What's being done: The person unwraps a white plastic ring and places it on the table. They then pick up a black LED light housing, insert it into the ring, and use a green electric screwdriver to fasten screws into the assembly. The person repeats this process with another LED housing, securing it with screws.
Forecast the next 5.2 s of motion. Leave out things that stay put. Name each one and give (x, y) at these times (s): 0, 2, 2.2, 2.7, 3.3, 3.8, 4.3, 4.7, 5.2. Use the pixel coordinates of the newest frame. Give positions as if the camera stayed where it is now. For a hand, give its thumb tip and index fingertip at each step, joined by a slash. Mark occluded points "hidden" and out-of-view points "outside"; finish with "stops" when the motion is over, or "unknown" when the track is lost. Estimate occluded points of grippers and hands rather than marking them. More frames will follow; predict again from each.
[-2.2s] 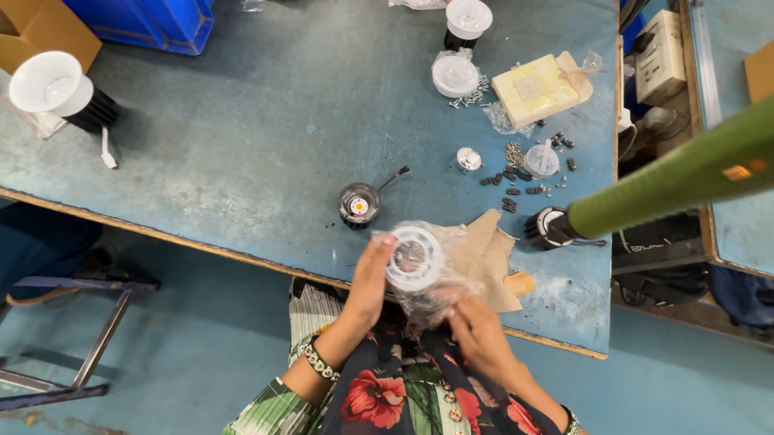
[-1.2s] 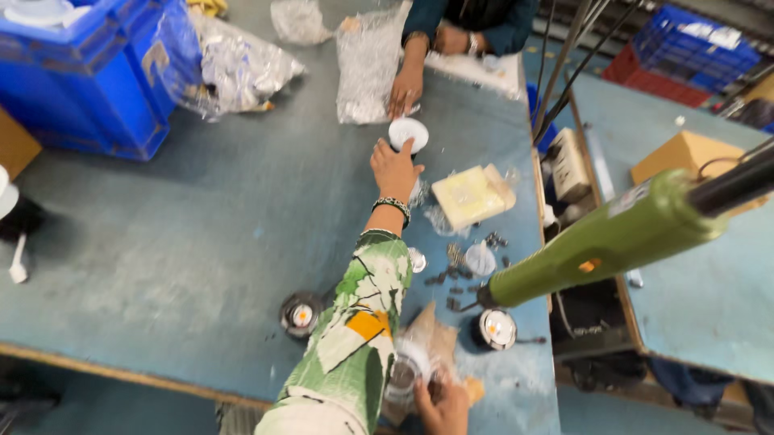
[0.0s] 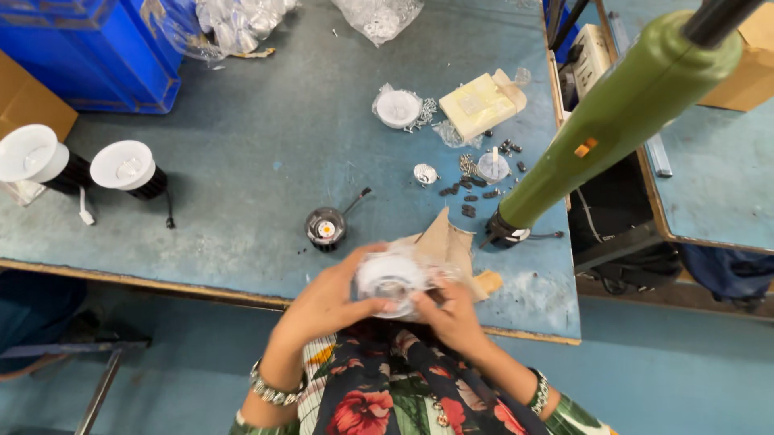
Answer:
white plastic ring: (389, 285) (431, 147) (427, 173) (434, 181) (441, 188) (377, 244) (396, 278) (402, 291) (424, 285)
small clear plastic wrapper: (405, 278) (475, 153) (471, 175) (475, 176) (475, 181) (386, 224) (410, 263) (415, 276) (316, 284)
left hand: (383, 309)/(378, 256) (399, 145)/(407, 138) (425, 183)/(424, 146) (432, 189)/(423, 146) (447, 197)/(436, 144) (383, 241)/(370, 211) (383, 278)/(388, 254) (387, 280)/(388, 268) (258, 249)/(273, 244)
right hand: (416, 297)/(412, 282) outside outside outside (276, 425)/(286, 426) (350, 384)/(343, 376) (457, 265)/(452, 263) (442, 292)/(431, 296) (448, 301)/(439, 292)

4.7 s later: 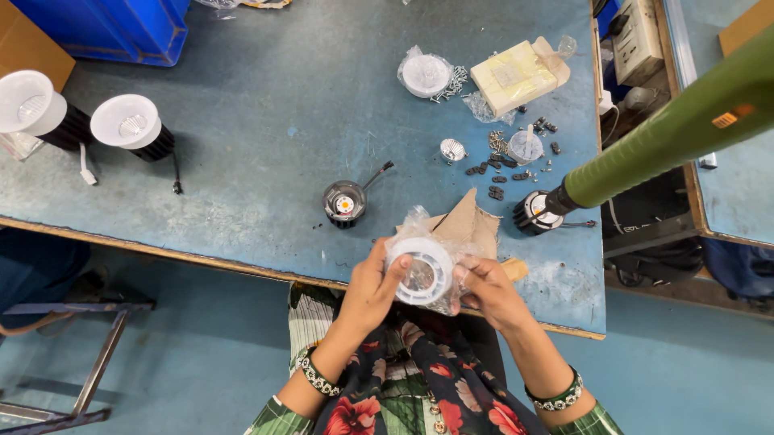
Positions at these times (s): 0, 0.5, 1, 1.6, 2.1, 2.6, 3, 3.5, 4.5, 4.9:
white plastic ring: (418, 271) (444, 266) (436, 297) (426, 296) (431, 295) (455, 269) (464, 255) stops
white plastic ring: (424, 74) (424, 74) (424, 74) (424, 74) (424, 74) (424, 74) (424, 74) (421, 75) (428, 287) (421, 282)
small clear plastic wrapper: (433, 256) (332, 261) (390, 345) (396, 346) (400, 343) (398, 332) (393, 299) (388, 290) (401, 342) (400, 352)
small clear plastic wrapper: (423, 70) (423, 70) (423, 70) (423, 70) (423, 70) (423, 70) (423, 70) (422, 70) (453, 298) (469, 273)
left hand: (406, 260)/(405, 247) (270, 222)/(286, 218) (399, 285)/(426, 262) (397, 280)/(416, 265) (402, 278)/(419, 261) (432, 274)/(431, 253) (410, 244)/(413, 228) (390, 239)/(392, 233) (416, 293)/(419, 279) (410, 272)/(424, 269)
right hand: (459, 273)/(448, 276) (468, 284)/(458, 274) (449, 316)/(449, 308) (439, 355)/(443, 305) (455, 339)/(449, 255) (489, 264)/(449, 263) (499, 257)/(493, 249) (406, 96)/(412, 60) (481, 313)/(491, 305) (535, 277)/(548, 276)

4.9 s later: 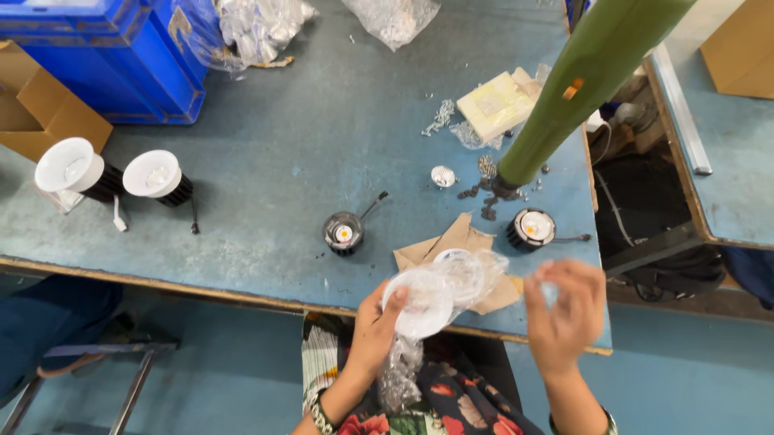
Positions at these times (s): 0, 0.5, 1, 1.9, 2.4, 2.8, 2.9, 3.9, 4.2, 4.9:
white plastic ring: (417, 302) (413, 295) (412, 288) (431, 201) (421, 200) (403, 219) stops
small clear plastic wrapper: (400, 372) (398, 337) hidden hidden hidden hidden hidden hidden hidden hidden
small clear plastic wrapper: (453, 286) (421, 297) (408, 276) (419, 277) (424, 273) (423, 275) (422, 280) (416, 292) (415, 295) (409, 319)
small clear plastic bag: (472, 137) (472, 137) (472, 137) (472, 137) (472, 137) (472, 137) (472, 137) (464, 138) (461, 151) (438, 307)
pale yellow cardboard box: (496, 105) (496, 105) (496, 105) (496, 105) (496, 105) (496, 105) (496, 105) (473, 113) (468, 119) (463, 124)
left hand: (403, 292)/(418, 289) (394, 289)/(411, 289) (394, 291)/(404, 285) (407, 295)/(396, 295) (410, 291)/(401, 290) (410, 293)/(399, 294) (410, 294)/(398, 295) (405, 296)/(395, 298) (401, 296)/(392, 298) (409, 295)/(407, 288)
right hand: (518, 285)/(530, 283) (442, 338)/(447, 327) (431, 291)/(430, 264) (454, 208)/(444, 205) (438, 212)/(437, 195) (448, 208)/(445, 196) (462, 198)/(457, 189) (467, 146)/(469, 132) (504, 120)/(505, 111) (474, 326)/(475, 303)

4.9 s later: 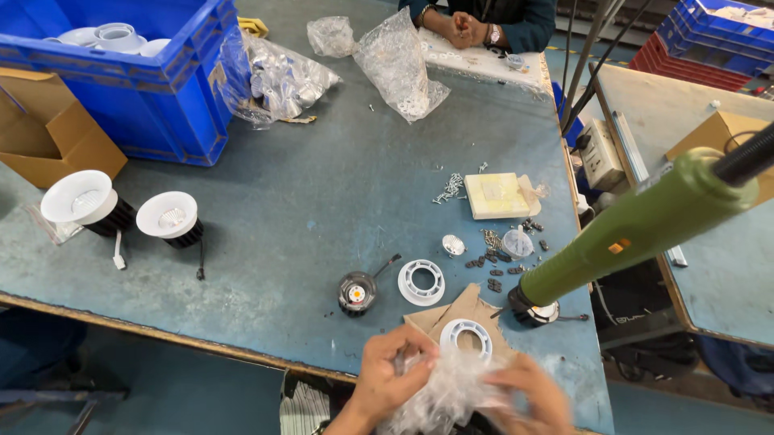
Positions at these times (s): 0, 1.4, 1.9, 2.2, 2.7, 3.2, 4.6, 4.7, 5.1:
small clear plastic wrapper: (435, 393) (454, 376) (416, 334) (446, 355) (395, 332) (418, 310) (283, 272) (287, 277) (282, 260)
small clear plastic bag: (457, 381) (457, 361) (420, 328) (446, 346) (396, 327) (419, 306) (283, 266) (287, 271) (282, 255)
large clear bag of wrappers: (397, 66) (397, 66) (397, 66) (397, 66) (397, 66) (397, 66) (436, 132) (439, 131) (424, 140)
left hand: (427, 365)/(426, 357) (450, 424)/(457, 383) (411, 356)/(401, 325) (441, 402)/(452, 361) (409, 349)/(390, 305) (411, 364)/(405, 312) (332, 305)/(296, 281) (334, 305)/(299, 280) (325, 298)/(296, 271)
right hand: (486, 404)/(490, 379) (467, 324)/(476, 330) (447, 345)/(453, 324) (461, 324)/(458, 324) (387, 394)/(391, 380) (435, 345)/(431, 342) (403, 129)/(422, 92) (410, 135)/(422, 101) (411, 142)/(407, 138)

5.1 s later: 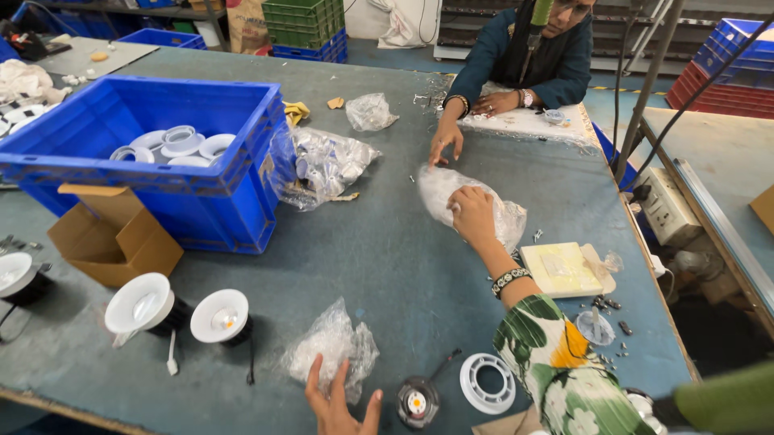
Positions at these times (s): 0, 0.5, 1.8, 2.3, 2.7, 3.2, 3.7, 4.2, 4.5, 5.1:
small clear plastic wrapper: (329, 350) (303, 346) hidden hidden hidden hidden hidden hidden hidden hidden
small clear plastic bag: (329, 347) (303, 342) hidden hidden hidden hidden hidden hidden hidden hidden
large clear bag of wrappers: (469, 208) (405, 266) (392, 304) (409, 243) (391, 216) (391, 216) (391, 216) hidden hidden hidden
left hand: (376, 393)/(344, 362) (347, 379)/(317, 358) (383, 308)/(361, 277) (353, 384)/(339, 357) (348, 383)/(323, 360) (332, 392)/(324, 375) (378, 434)/(367, 410) outside/(384, 380) (421, 434)/(388, 388) (421, 434)/(390, 392)
right hand: (454, 210)/(450, 206) (436, 288)/(431, 273) (384, 360)/(378, 350) (402, 274)/(393, 258) (380, 258)/(378, 246) outside outside outside outside outside

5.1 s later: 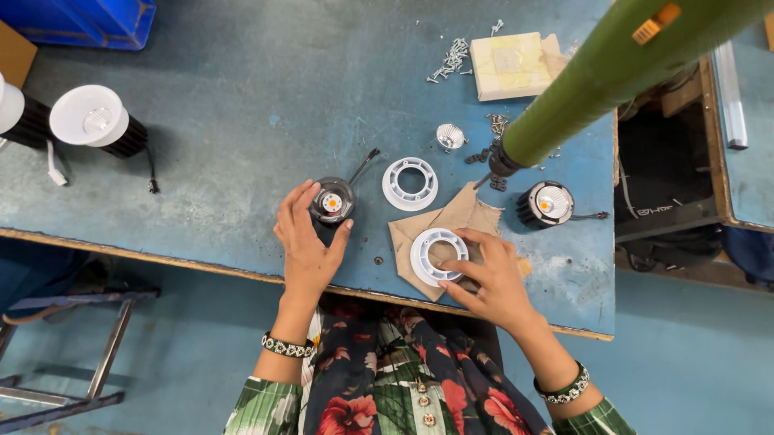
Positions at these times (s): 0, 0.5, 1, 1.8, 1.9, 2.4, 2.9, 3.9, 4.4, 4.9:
black finned LED housing: (544, 205) (544, 205) (546, 204) (539, 205) (539, 205) (539, 205) (539, 205) (539, 205) (498, 298) (390, 275)
left hand: (349, 223)/(316, 186) (351, 221)/(321, 185) (350, 224)/(322, 187) (349, 224)/(321, 190) (348, 224)/(320, 188) (349, 224)/(320, 189) (349, 226)/(319, 188) (342, 224)/(305, 190) (424, 328)/(396, 261) (400, 310)/(370, 249)
right hand: (443, 288)/(443, 263) (519, 238)/(527, 227) (543, 219)/(563, 198) (448, 280)/(459, 243) (442, 273)/(451, 236) (443, 275)/(450, 236) (448, 272)/(455, 244) (523, 219)/(575, 179) (508, 338)/(519, 248) (438, 295)/(459, 251)

